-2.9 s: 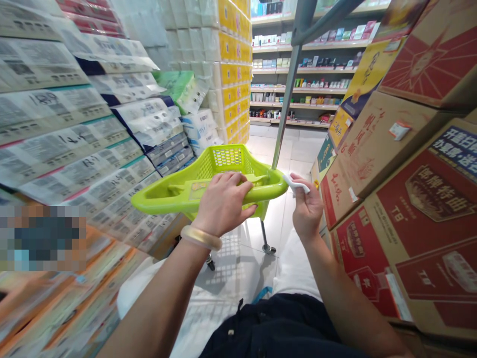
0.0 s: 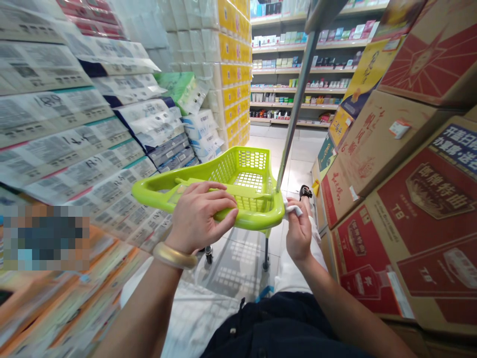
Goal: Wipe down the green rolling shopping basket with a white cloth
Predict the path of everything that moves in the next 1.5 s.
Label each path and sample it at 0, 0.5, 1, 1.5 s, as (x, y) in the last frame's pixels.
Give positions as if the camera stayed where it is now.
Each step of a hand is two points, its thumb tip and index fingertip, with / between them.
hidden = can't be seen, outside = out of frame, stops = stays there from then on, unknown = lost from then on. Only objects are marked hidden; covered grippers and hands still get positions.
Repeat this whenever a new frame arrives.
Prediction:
white cloth: (294, 210) (287, 207) (289, 207) (289, 224)
right hand: (293, 213)/(285, 212) (290, 214)/(283, 213) (289, 213)/(297, 203) (284, 223)/(286, 223)

